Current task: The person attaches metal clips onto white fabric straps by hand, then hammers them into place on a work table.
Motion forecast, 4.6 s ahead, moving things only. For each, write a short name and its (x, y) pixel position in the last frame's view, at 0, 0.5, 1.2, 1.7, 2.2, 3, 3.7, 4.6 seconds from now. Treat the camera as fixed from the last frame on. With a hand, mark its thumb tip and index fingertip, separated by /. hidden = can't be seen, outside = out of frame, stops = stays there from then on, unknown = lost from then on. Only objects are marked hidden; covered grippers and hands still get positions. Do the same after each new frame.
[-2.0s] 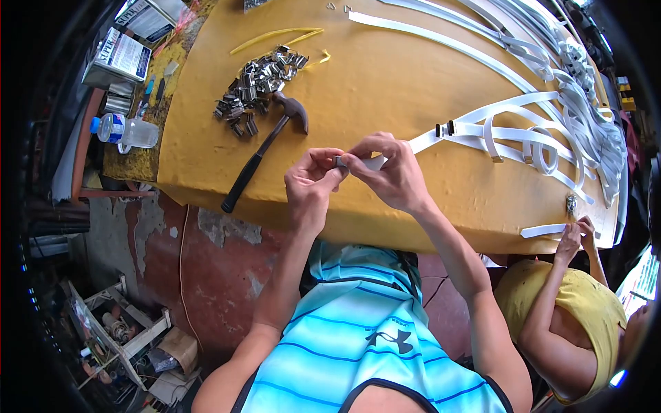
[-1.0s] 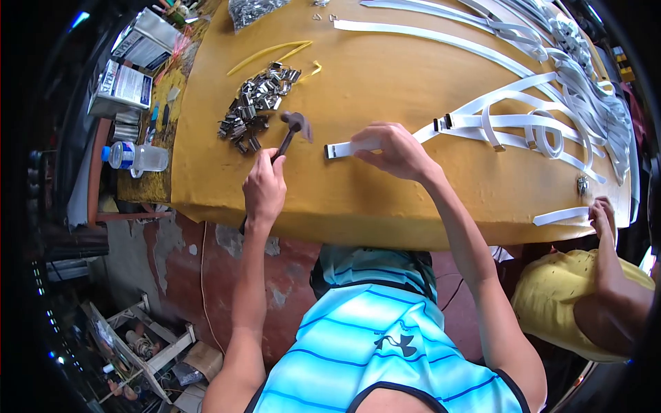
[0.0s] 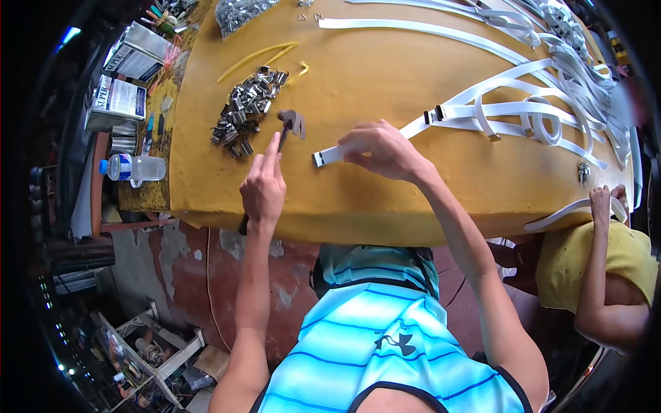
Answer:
claw hammer with black handle: (275, 153) (260, 157) stops
white fabric strap: (436, 114) (443, 97) (485, 96) (528, 98) (514, 100) stops
white fabric strap: (456, 34) (456, 34) (456, 34) (456, 34) (482, 48) (447, 79) (436, 81) (436, 81)
small metal clip: (318, 159) (231, 188) (353, 142) (428, 105) (404, 74) stops
left hand: (278, 159)/(278, 136) (230, 179)/(233, 177) (355, 134)/(360, 135) (421, 96)/(421, 99) (350, 29)/(347, 20) (325, 139)/(319, 129) (248, 126)/(248, 119) (352, 168)/(357, 163)
right hand: (351, 157)/(344, 146) (360, 117)/(343, 108) (604, 94)/(604, 60) (515, 158)/(517, 149) (515, 156)/(515, 152) (514, 158)/(513, 153) (514, 158)/(514, 152) (368, 163)/(364, 152)

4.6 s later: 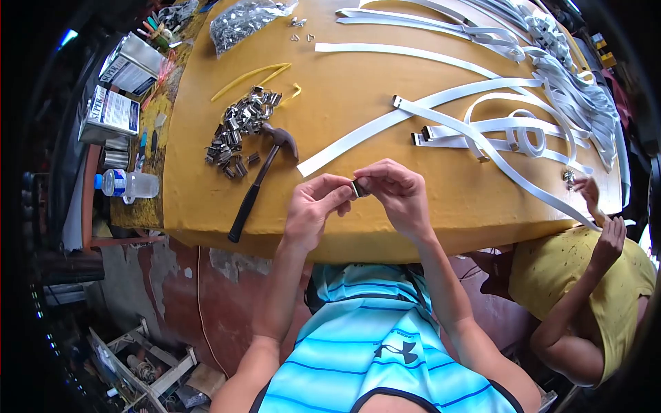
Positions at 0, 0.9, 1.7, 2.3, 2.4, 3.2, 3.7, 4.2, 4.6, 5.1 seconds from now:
white fabric strap: (423, 104) (422, 105) (430, 115) (425, 122) (425, 121) (432, 116) stops
small metal clip: (359, 188) (282, 208) (305, 201) (308, 205) (308, 203) (309, 196) (309, 193) (317, 198) stops
left hand: (346, 189)/(351, 184) (276, 206)/(277, 198) (300, 202)/(301, 191) (303, 204)/(305, 194) (303, 202)/(305, 194) (308, 192)/(311, 185) (305, 191)/(304, 186) (314, 196)/(309, 195) stops
right hand: (361, 185)/(357, 175) (313, 175)/(310, 169) (318, 200)/(316, 193) (320, 201)/(319, 197) (319, 199)/(319, 196) (330, 191)/(324, 192) (341, 173)/(335, 170) (324, 194)/(315, 184) (325, 189)/(318, 183) (333, 196)/(331, 184)

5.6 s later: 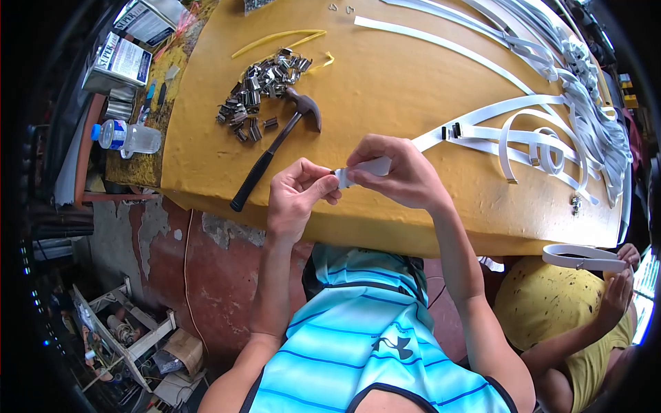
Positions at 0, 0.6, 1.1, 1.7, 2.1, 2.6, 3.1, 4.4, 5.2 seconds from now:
small metal clip: (337, 178) (334, 170) (332, 173) (334, 178) (329, 178) (330, 178) (331, 175) (327, 168) (323, 155)
left hand: (334, 177)/(331, 175) (333, 176)/(330, 164) (330, 176)/(329, 165) (330, 180)/(328, 171) (330, 176)/(324, 170) (328, 177)/(324, 171) (328, 176)/(325, 167) (332, 177)/(327, 158) (327, 161)/(320, 146)
right hand: (353, 174)/(354, 165) (349, 169)/(351, 161) (344, 174)/(350, 168) (343, 180)/(349, 176) (340, 191)/(336, 169) (338, 191)/(335, 175) (342, 175)/(340, 167) (334, 163)/(342, 162) (350, 166)/(348, 151)

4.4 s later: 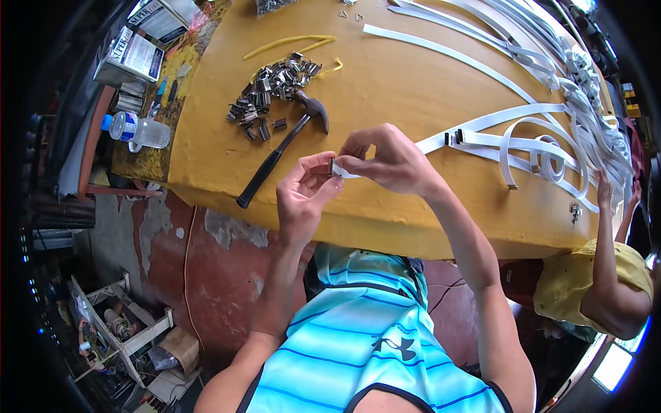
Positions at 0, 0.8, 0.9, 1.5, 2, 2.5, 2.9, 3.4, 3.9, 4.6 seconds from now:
claw hammer with black handle: (284, 144) (284, 144) (284, 144) (304, 151) (321, 177) (305, 146) (322, 127) stops
white fabric strap: (475, 125) (470, 128) (471, 127) (467, 127) (466, 127) (466, 127) (479, 121) (482, 130) (541, 155) (534, 154)
white fabric strap: (483, 67) (483, 67) (483, 67) (483, 67) (483, 67) (483, 67) (483, 67) (483, 67) (483, 67) (495, 79)
small metal clip: (334, 167) (330, 156) (338, 155) (342, 152) (341, 156) (338, 156) (300, 155) (283, 181) (473, 156) (469, 157)
left hand: (338, 176)/(334, 158) (334, 162)/(326, 147) (335, 162)/(328, 147) (299, 159)/(296, 149) (310, 188)/(320, 158) (298, 153)/(302, 130) (319, 154)/(321, 144) (286, 180)/(288, 179) (484, 153)/(482, 147) (373, 35)/(370, 29)
right hand: (341, 162)/(348, 162) (355, 167)/(354, 152) (363, 163)/(361, 148) (369, 158)/(366, 144) (368, 158)/(365, 142) (366, 160)/(363, 146) (376, 147)/(369, 130) (621, 136)/(619, 111) (568, 171)/(578, 159) (476, 184)/(480, 177)

